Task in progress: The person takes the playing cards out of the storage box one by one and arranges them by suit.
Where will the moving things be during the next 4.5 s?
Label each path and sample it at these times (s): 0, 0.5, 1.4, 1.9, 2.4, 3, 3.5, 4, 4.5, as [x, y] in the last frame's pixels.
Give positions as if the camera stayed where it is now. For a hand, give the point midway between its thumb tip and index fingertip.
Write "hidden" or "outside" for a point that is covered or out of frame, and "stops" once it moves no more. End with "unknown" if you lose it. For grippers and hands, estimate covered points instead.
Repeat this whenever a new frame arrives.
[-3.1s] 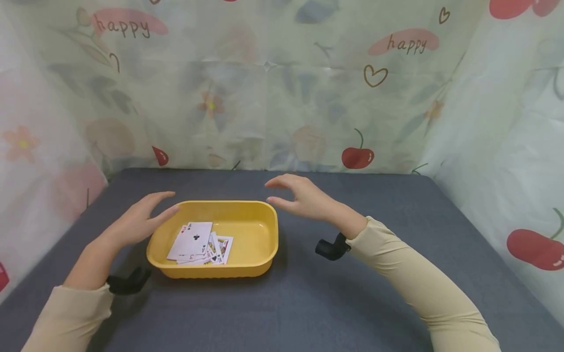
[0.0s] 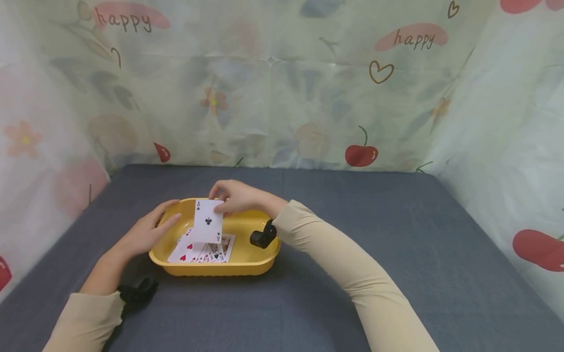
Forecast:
ace of clubs card: [208, 221] [243, 195] [298, 184] [292, 188] [292, 192] stops
right hand: [216, 205] [250, 181] [303, 174] [298, 180] [295, 182] [285, 171] [238, 184] [207, 214] [201, 225]

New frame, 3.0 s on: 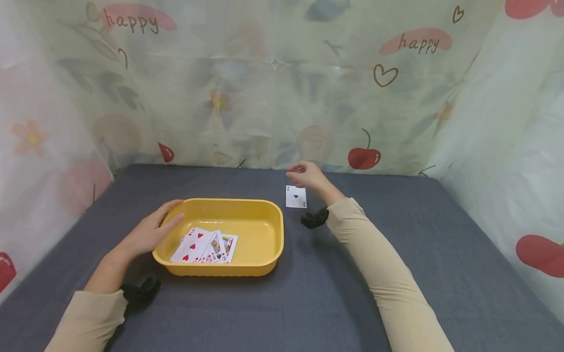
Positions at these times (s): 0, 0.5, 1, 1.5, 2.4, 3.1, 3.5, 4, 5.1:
three of hearts card: [192, 245] [192, 245] [192, 245] [192, 245] [192, 245] [196, 244] [203, 233] [246, 200] [332, 191]
right hand: [288, 173] [242, 185] [211, 214] [204, 226] [204, 235] [206, 233] [214, 220] [252, 185] [334, 184]

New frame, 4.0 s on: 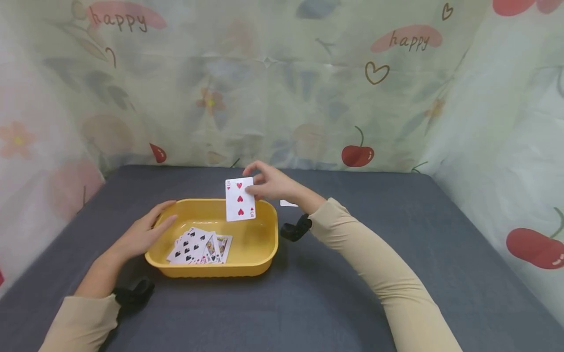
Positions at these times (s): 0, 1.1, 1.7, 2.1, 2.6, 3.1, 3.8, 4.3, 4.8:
three of hearts card: [240, 199] [326, 189] [323, 194] [319, 194] stops
right hand: [246, 185] [328, 182] [327, 187] [323, 187] [327, 186] [297, 179] [235, 196] [210, 213] [200, 226]

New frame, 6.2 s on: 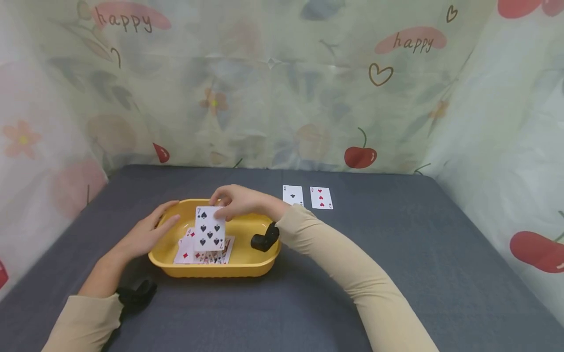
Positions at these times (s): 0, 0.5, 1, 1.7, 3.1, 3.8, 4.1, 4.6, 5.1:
seven of spades card: [210, 229] [249, 203] [289, 193] [340, 189] [348, 196] stops
right hand: [216, 211] [252, 183] [289, 181] [339, 180] [348, 189] [335, 181] [299, 178] [242, 194] [214, 211]

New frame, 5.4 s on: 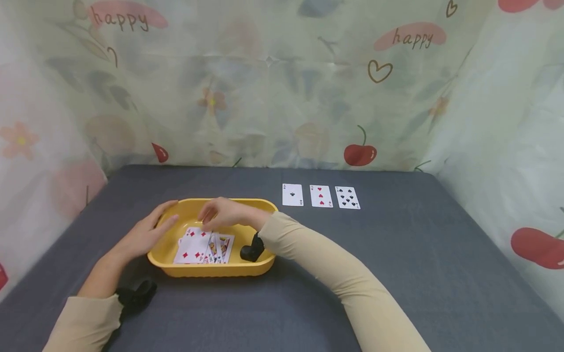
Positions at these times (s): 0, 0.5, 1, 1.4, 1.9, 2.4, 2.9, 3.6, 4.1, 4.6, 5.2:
four of diamonds card: [193, 245] [193, 245] [190, 248] [191, 244] [204, 225] [246, 208] [296, 191] [356, 189] [374, 193] [373, 196] [370, 197]
right hand: [205, 224] [200, 232] [202, 237] [204, 229] [213, 205] [248, 190] [290, 177] [349, 179] [373, 184] [372, 187] [372, 189]

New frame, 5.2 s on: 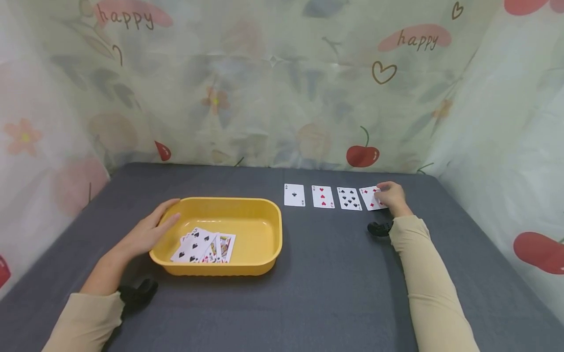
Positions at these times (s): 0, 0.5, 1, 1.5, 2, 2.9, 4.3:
five of spades card: [195, 245] [195, 245] [195, 245] [195, 245] [195, 245] [195, 245] [206, 241]
right hand: [374, 190] [365, 184] [318, 176] [267, 187] [232, 202] [195, 229] [213, 227]

